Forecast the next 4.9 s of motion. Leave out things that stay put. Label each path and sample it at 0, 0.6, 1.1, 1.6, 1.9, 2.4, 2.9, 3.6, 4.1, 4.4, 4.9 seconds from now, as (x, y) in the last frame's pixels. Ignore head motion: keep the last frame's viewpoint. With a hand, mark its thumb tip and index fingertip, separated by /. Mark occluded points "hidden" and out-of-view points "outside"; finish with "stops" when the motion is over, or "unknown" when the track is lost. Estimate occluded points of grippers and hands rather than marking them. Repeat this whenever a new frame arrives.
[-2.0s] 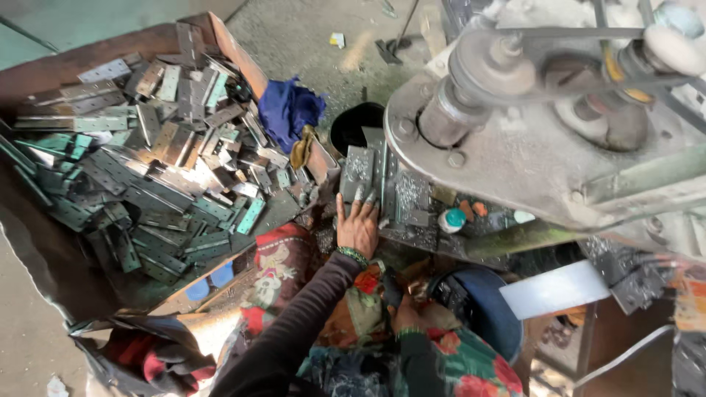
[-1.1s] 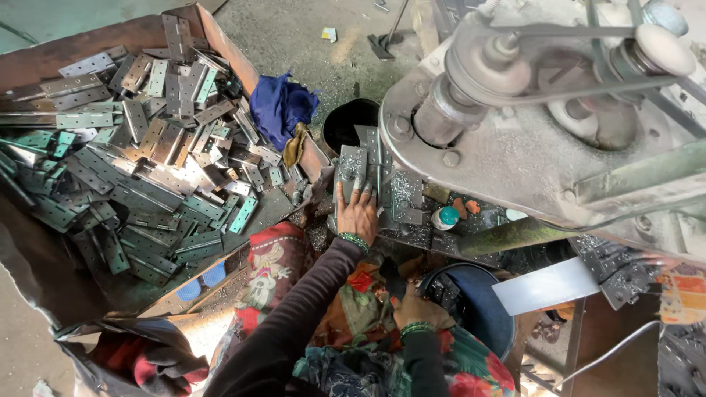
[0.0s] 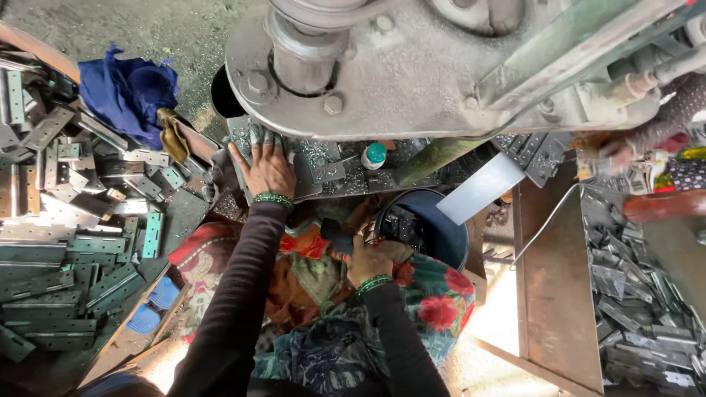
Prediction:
steel hinge: (288, 154) (291, 154) (305, 196) (299, 168) (296, 160) (298, 161) (304, 145) (306, 147) (306, 136) (312, 148) (316, 169)
left hand: (285, 157)/(275, 137) (308, 176)/(284, 153) (301, 202)/(306, 190) (307, 198)/(301, 174) (302, 187)/(294, 162) (291, 188)/(285, 167) (304, 188)/(300, 166) (301, 183)/(287, 152) (276, 138)/(283, 118) (284, 162)/(292, 142) (307, 205)/(305, 166)

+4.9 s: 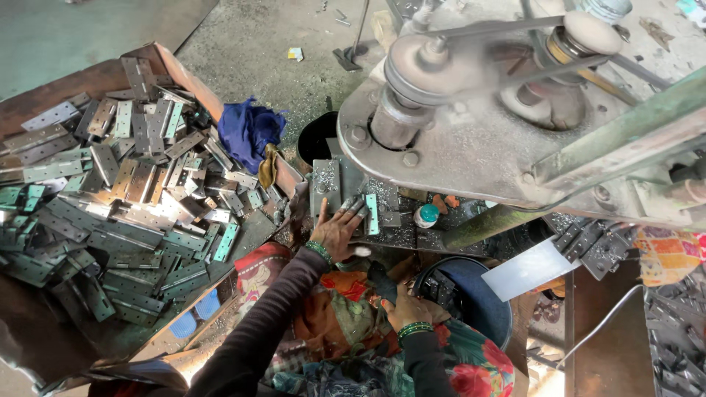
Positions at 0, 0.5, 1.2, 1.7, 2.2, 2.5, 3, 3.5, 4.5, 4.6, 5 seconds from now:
steel hinge: (371, 214) (372, 224) (358, 201) (358, 199) (357, 195) (354, 186) (356, 186) (356, 179) (300, 226) (256, 233) hidden
left hand: (356, 244)/(362, 209) (365, 230)/(364, 220) (352, 222)/(348, 213) (352, 221)/(348, 210) (350, 220)/(349, 202) (351, 214)/(347, 193) (350, 213)/(348, 197) (352, 200)/(349, 184) (302, 236)/(297, 215) (261, 246)/(251, 231) (200, 272)/(190, 248)

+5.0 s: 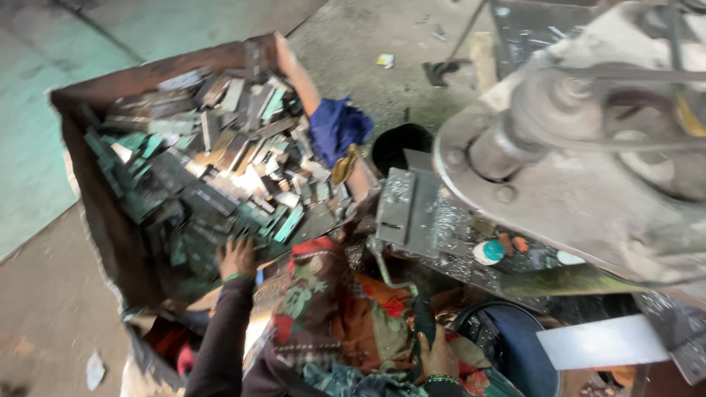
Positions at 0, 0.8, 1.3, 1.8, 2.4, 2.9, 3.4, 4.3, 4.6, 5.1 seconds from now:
steel hinge: hidden (239, 226) (346, 219) (408, 225) (411, 235) (417, 219) (415, 218) (419, 210) (419, 208) (418, 202)
left hand: (258, 246)/(255, 222) (254, 249)/(260, 228) (354, 229)/(340, 204) (405, 246)/(408, 218) (395, 257)/(404, 231) (409, 230)/(408, 211) (402, 237)/(406, 217) (406, 221)/(411, 199) (407, 226)/(407, 205) (408, 225)/(407, 205)

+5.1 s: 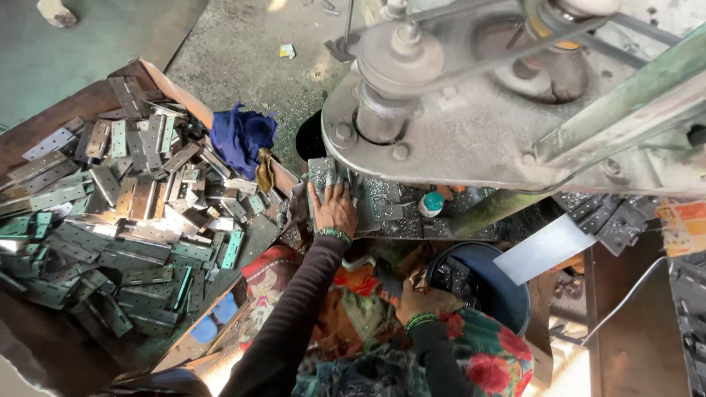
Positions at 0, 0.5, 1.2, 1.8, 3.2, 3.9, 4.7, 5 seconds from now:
steel hinge: (352, 181) (351, 182) (365, 224) (358, 203) (357, 193) (352, 180) (353, 174) (356, 173)
left hand: (350, 206)/(343, 188) (355, 196)/(347, 171) (365, 228)/(365, 217) (353, 220)/(347, 205) (351, 221)/(348, 201) (350, 209)/(346, 189) stops
right hand: (395, 303)/(406, 274) (387, 300)/(403, 278) (393, 292)/(408, 274) (395, 288)/(410, 274) (389, 298)/(405, 275) (388, 302)/(405, 282) (398, 292)/(412, 270) (386, 296)/(402, 278)

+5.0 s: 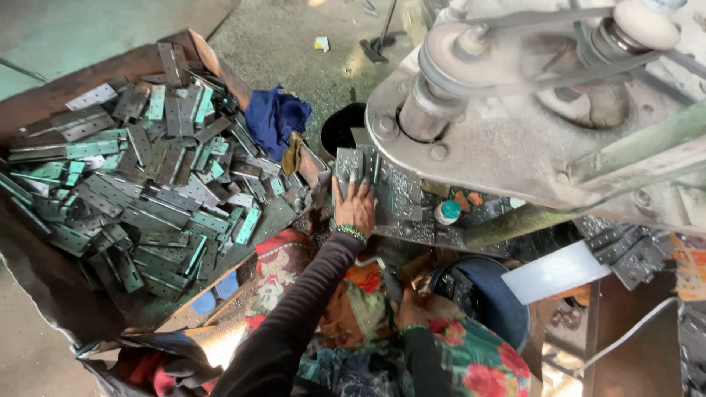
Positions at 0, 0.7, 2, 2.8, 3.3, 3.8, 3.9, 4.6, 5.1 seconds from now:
bent metal lever with black grip: (393, 287) (415, 271) (402, 281) (399, 282) (397, 282) (397, 281) (396, 281) (398, 275) (396, 285)
steel hinge: (378, 170) (205, 251) hidden hidden hidden hidden hidden hidden hidden
steel hinge: hidden hidden (356, 217) (395, 223) (395, 223) (393, 218) (390, 216) (378, 203) (377, 198)
left hand: (368, 205)/(368, 188) (234, 249)/(201, 239) (350, 223)/(339, 203) (378, 219)/(382, 208) (388, 243)/(385, 216) (367, 237)/(386, 218) (365, 237)/(382, 217) (367, 219)/(365, 199) (367, 219)/(367, 201)
right hand: (389, 296)/(406, 281) (416, 287)/(430, 273) (403, 298)/(415, 288) (398, 298)/(415, 283) (396, 298)/(416, 282) (395, 297)/(415, 280) (394, 298)/(415, 280) (400, 296)/(418, 285) (393, 300)/(415, 276)

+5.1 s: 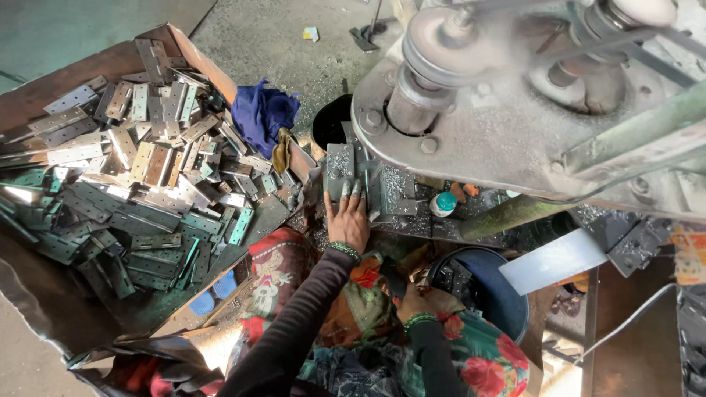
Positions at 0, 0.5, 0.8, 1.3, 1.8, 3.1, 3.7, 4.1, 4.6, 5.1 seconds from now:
steel hinge: (371, 193) (372, 183) (371, 174) (370, 172) (371, 173) (375, 193) (371, 196) (371, 191) (371, 182) (370, 174)
left hand: (362, 214)/(361, 196) (364, 207)/(362, 186) (364, 197)/(361, 172) (363, 186)/(362, 165) (374, 205)/(361, 176) (368, 220)/(364, 202) (366, 223)/(360, 199) (366, 215)/(361, 189) (367, 208)/(362, 186) (360, 204)/(361, 178)

